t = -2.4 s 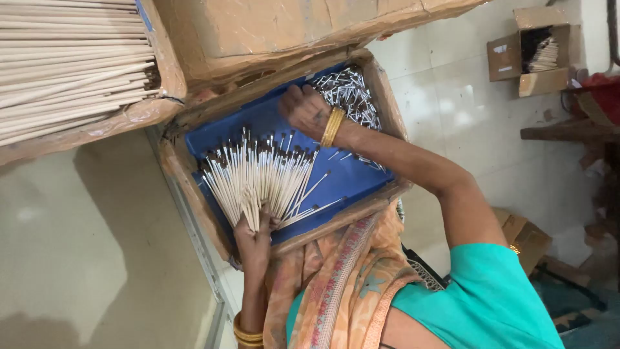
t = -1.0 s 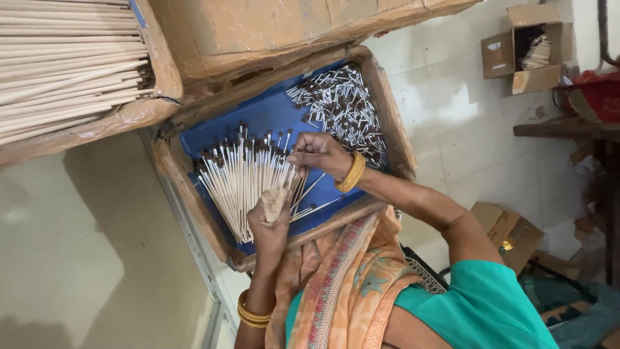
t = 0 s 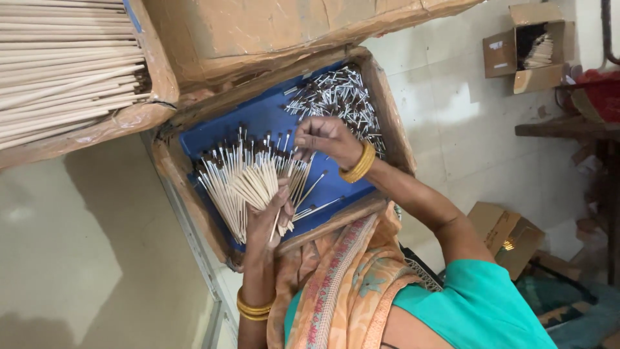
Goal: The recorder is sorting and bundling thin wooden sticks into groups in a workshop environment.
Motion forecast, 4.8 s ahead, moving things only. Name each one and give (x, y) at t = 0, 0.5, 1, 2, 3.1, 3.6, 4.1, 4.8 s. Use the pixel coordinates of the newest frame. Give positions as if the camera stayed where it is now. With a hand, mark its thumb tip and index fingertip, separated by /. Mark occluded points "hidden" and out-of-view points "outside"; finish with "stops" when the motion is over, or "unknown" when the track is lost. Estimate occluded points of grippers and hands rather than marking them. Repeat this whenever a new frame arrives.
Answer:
bundle of thin wooden sticks: (262, 192) (269, 196) (292, 205) (265, 196) (247, 195) (259, 195) (262, 197) (275, 200)
left hand: (285, 191)/(286, 180) (289, 196)/(290, 184) (287, 205)/(285, 186) (290, 199)/(293, 205) (272, 192)/(270, 190) (280, 195)/(281, 188) (287, 194)/(287, 192) (275, 205)/(268, 188)
right hand: (301, 139)/(299, 141) (306, 149)/(306, 151) (294, 159)/(297, 161) (304, 147)/(304, 147) (288, 126)/(289, 123) (301, 148)/(302, 149) (299, 151)/(299, 152) (279, 147)/(283, 143)

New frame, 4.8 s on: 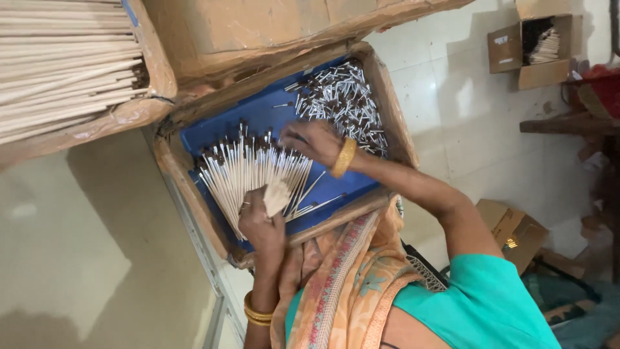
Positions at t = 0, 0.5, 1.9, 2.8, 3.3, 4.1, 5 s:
bundle of thin wooden sticks: (276, 198) (242, 195) (250, 205) (265, 194) (258, 205) (260, 197) (246, 203)
brush tip with metal ferrule: (285, 105) (278, 135) hidden hidden hidden hidden hidden
left hand: (276, 202)/(269, 186) (271, 192)/(263, 181) (266, 205)/(266, 200) (289, 197)/(289, 185) (272, 201)/(270, 202) (286, 200)/(284, 186) (275, 200)/(266, 187)
right hand: (281, 145)/(285, 140) (274, 135)/(274, 133) (292, 109)/(292, 101) (306, 151)/(305, 152) (285, 114)/(285, 102) (302, 146)/(301, 148) (291, 116)/(289, 109)

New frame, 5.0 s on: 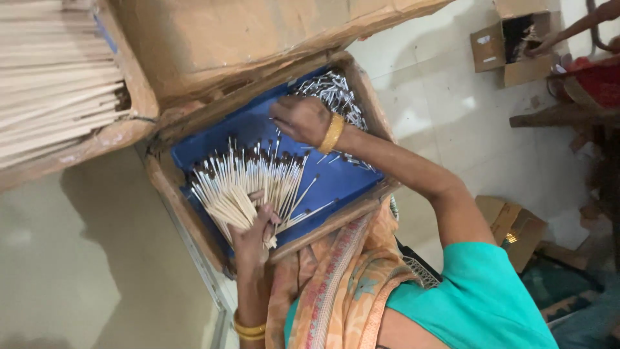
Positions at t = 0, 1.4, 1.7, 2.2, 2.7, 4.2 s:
bundle of thin wooden sticks: (239, 210) (250, 207) (254, 203) (258, 201) (271, 213) (254, 216)
left hand: (268, 205)/(259, 193) (263, 206)/(268, 197) (275, 205)/(275, 198) (278, 202)/(282, 196) (266, 216)/(263, 199) (261, 215)/(258, 203)
right hand: (280, 122)/(277, 115) (280, 123)/(279, 118) (288, 148)/(289, 150) (297, 157)/(298, 159) (274, 157)/(277, 152) (271, 138)/(271, 129)

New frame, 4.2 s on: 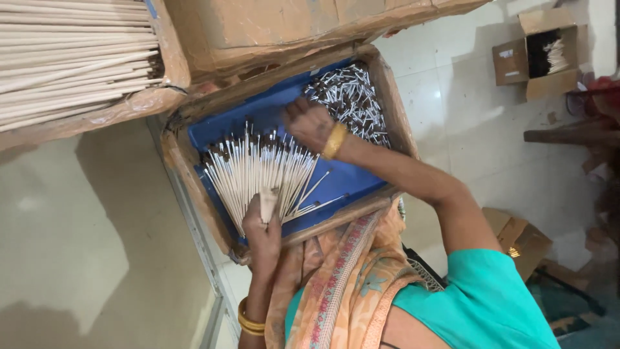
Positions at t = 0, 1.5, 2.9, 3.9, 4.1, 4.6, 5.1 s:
bundle of thin wooden sticks: (267, 205) (304, 205) (266, 189) (271, 196) (296, 201) (260, 198) (269, 191)
left hand: (275, 204)/(273, 193) (298, 208)/(295, 190) (288, 190)/(291, 184) (300, 198)/(302, 191) (298, 204)/(297, 192) (274, 197)/(274, 191) (291, 192)/(298, 183)
right hand: (290, 129)/(290, 120) (306, 161)/(308, 163) (302, 132)/(304, 132) (315, 162)/(317, 162) (313, 159)/(312, 162) (307, 118)/(307, 110) (315, 144)/(312, 146)

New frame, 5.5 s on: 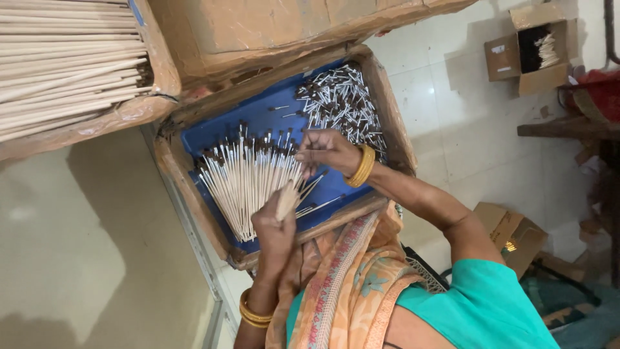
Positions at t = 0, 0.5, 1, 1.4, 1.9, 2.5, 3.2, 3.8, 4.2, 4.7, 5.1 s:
bundle of thin wooden sticks: (286, 201) (266, 200) (272, 197) (296, 199) (250, 201) (264, 192) (251, 203) (260, 196) (263, 206) (260, 195) (264, 196)
brush tip with metal ferrule: (278, 108) (278, 108) (278, 108) (278, 108) (278, 108) (278, 108) (286, 135) (292, 158) hidden hidden hidden
left hand: (290, 194)/(288, 184) (297, 196)/(296, 186) (291, 198)/(302, 186) (288, 203)/(287, 179) (263, 197)/(269, 191) (288, 195)/(291, 188) (268, 202)/(262, 187) (285, 195)/(286, 186) (268, 208)/(264, 190) (280, 198)/(280, 198) (292, 197)/(293, 192)
right hand: (302, 155)/(303, 157) (299, 169)/(304, 166) (304, 157)/(304, 155) (293, 154)/(299, 155) (292, 123)/(285, 109) (301, 151)/(301, 154) (278, 129)/(278, 121) (294, 158)/(299, 157) (309, 120)/(308, 110) (296, 135)/(296, 137) (301, 158)/(303, 159)

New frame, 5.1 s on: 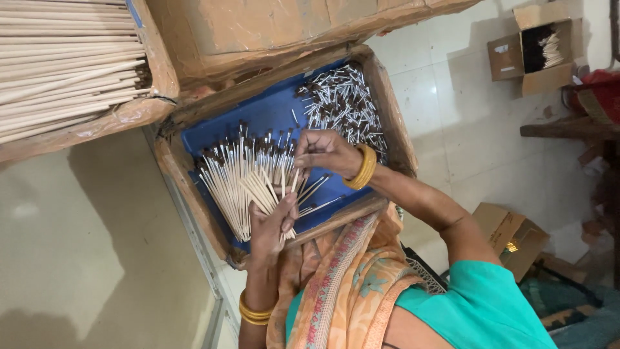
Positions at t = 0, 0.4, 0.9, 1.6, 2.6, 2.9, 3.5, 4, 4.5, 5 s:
bundle of thin wooden sticks: (264, 195) (278, 201) (254, 199) (252, 193) (286, 197) (265, 202) (253, 197) (266, 190) (279, 193) (248, 197)
left hand: (292, 196)/(293, 191) (275, 209)/(273, 189) (267, 197)/(269, 191) (268, 192)/(265, 179) (291, 199)/(286, 180) (270, 206)/(266, 189) (269, 198)/(269, 185) (285, 195)/(288, 182) (279, 205)/(276, 183) (264, 201)/(270, 199)
right hand: (301, 157)/(303, 158) (293, 142)/(294, 142) (298, 117)/(285, 106) (281, 124)/(281, 117) (296, 158)/(299, 159) (315, 118)/(311, 110) (301, 106)/(308, 99) (303, 146)/(301, 146) (283, 155)/(286, 158) (279, 127)/(281, 119)

